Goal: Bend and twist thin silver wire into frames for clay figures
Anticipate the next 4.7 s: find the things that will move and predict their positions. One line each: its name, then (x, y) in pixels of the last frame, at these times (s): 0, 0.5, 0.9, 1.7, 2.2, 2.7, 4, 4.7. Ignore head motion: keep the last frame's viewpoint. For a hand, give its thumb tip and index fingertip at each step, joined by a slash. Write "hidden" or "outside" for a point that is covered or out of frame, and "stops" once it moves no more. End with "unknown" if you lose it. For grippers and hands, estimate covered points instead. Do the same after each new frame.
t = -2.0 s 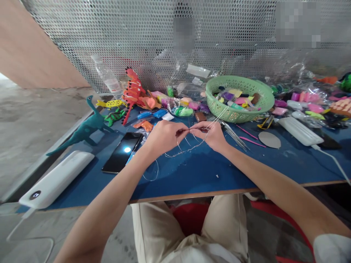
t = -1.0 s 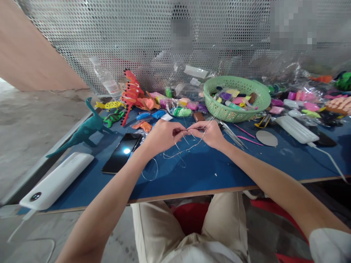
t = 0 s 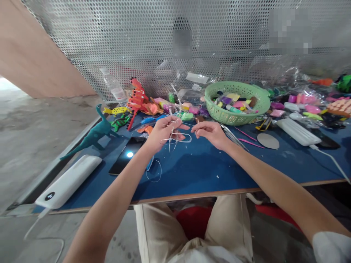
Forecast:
silver wire figure frame: (177, 128) (186, 132) (197, 139) (194, 134) (194, 133) (193, 142) (187, 154) (186, 158)
left hand: (183, 120)/(182, 124) (193, 126)/(192, 130) (200, 147)/(205, 135) (187, 145)/(194, 135) (165, 116)/(166, 113) (188, 132)/(192, 125) (184, 135)/(188, 140) (183, 132)/(187, 133)
right hand: (196, 133)/(193, 130) (201, 124)/(198, 124) (208, 118)/(203, 122) (214, 112)/(209, 117) (208, 118)/(203, 123) (202, 121)/(197, 127) (191, 128)/(189, 131) (187, 134)/(189, 138)

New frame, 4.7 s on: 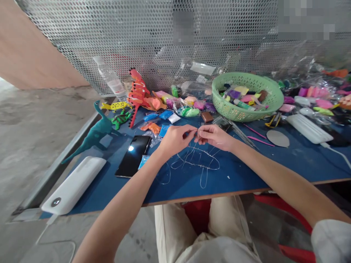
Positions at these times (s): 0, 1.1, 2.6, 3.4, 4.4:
silver wire figure frame: (197, 159) (197, 156) (202, 158) (207, 150) (210, 149)
left hand: (194, 132)/(198, 132) (196, 131)/(198, 131) (199, 132)/(199, 135) (203, 143)/(205, 133) (203, 142)/(202, 142)
right hand: (199, 134)/(200, 137) (199, 134)/(198, 138) (197, 142)/(196, 145) (202, 136)/(201, 138) (205, 136)/(203, 136)

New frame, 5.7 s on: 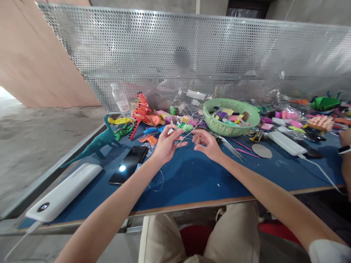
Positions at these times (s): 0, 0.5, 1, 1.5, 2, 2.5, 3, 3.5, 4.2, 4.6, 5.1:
silver wire figure frame: (185, 126) (195, 132) (199, 134) (198, 138) (198, 150) (190, 147) (188, 148) (188, 148) (188, 148) (186, 144) (182, 136)
left hand: (183, 131)/(177, 131) (189, 136)/(184, 136) (193, 145)/(194, 135) (191, 148)/(194, 139) (194, 141)/(195, 142) (191, 138)/(190, 138) (193, 140)/(191, 142) (194, 145)/(193, 142) (193, 148)/(192, 143) (194, 146)/(192, 141) (181, 130)/(178, 128)
right hand: (192, 148)/(191, 133) (199, 137)/(196, 136) (205, 135)/(201, 137) (203, 135)/(201, 138) (201, 142)/(197, 141) (202, 139)/(197, 141) (202, 140)/(197, 142) (203, 141)/(198, 144) (203, 143)/(199, 145) (203, 141)/(199, 143) (212, 125)/(206, 125)

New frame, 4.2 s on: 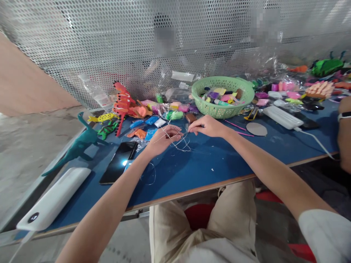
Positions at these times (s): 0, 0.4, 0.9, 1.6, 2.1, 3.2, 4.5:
silver wire figure frame: (177, 138) (173, 134) (167, 126) (177, 122) (178, 129) (180, 136) (178, 139)
left hand: (182, 137)/(181, 132) (182, 135)/(180, 130) (165, 119)/(162, 118) (178, 124)/(173, 111) (164, 120)/(165, 116) (174, 127)/(176, 127) (173, 129)/(177, 130)
right hand: (192, 130)/(188, 133) (191, 129)/(188, 131) (199, 109)/(192, 110) (184, 122)/(180, 122) (193, 118)/(195, 122) (197, 115)/(186, 127) (186, 134)/(186, 136)

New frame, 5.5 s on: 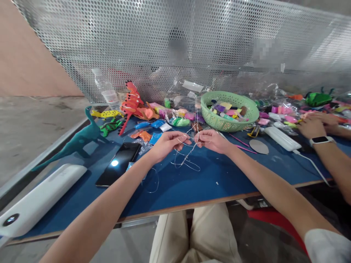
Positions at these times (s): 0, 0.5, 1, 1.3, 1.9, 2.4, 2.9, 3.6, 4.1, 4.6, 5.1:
silver wire figure frame: (189, 146) (191, 155) (191, 151) (190, 140) (190, 140) (191, 139) (186, 149) (189, 158) (189, 159) (188, 153) (185, 138)
black smartphone: (118, 164) (118, 164) (118, 164) (118, 164) (118, 164) (118, 164) (118, 164) (118, 164) (118, 164) (118, 164) (116, 176)
left hand: (188, 138)/(190, 138) (193, 146)/(189, 146) (190, 141)/(188, 141) (185, 133)/(183, 134) (186, 132)/(183, 134) (187, 133)/(184, 133) (187, 136)/(185, 135) (193, 145)/(190, 143) (189, 144)/(190, 143) (189, 141)/(189, 142) (145, 147)/(132, 143)
right hand: (200, 138)/(198, 141) (199, 145)/(193, 145) (198, 142)/(194, 143) (197, 135)/(195, 128) (198, 133)/(196, 131) (202, 133)/(199, 133) (205, 134)/(198, 140) (196, 146)/(194, 147) (198, 144)/(197, 147) (195, 142)/(194, 144) (209, 125)/(208, 118)

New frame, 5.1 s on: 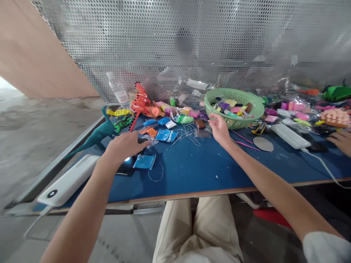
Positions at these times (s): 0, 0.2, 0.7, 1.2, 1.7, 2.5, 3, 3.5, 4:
black smartphone: (127, 165) (133, 155) (134, 150) (179, 126) (205, 116) (196, 121) stops
left hand: (151, 142)/(140, 138) (144, 153)/(134, 150) (145, 149)/(133, 130) (187, 122)/(172, 99) (194, 112)/(184, 95) (184, 127)/(180, 104) stops
right hand: (210, 122)/(209, 116) (209, 123)/(210, 114) (207, 124)/(208, 114) (209, 125)/(206, 116) (198, 134)/(196, 120) (196, 141)/(194, 123) (200, 133)/(196, 121) (203, 130)/(196, 120) (197, 140)/(195, 121)

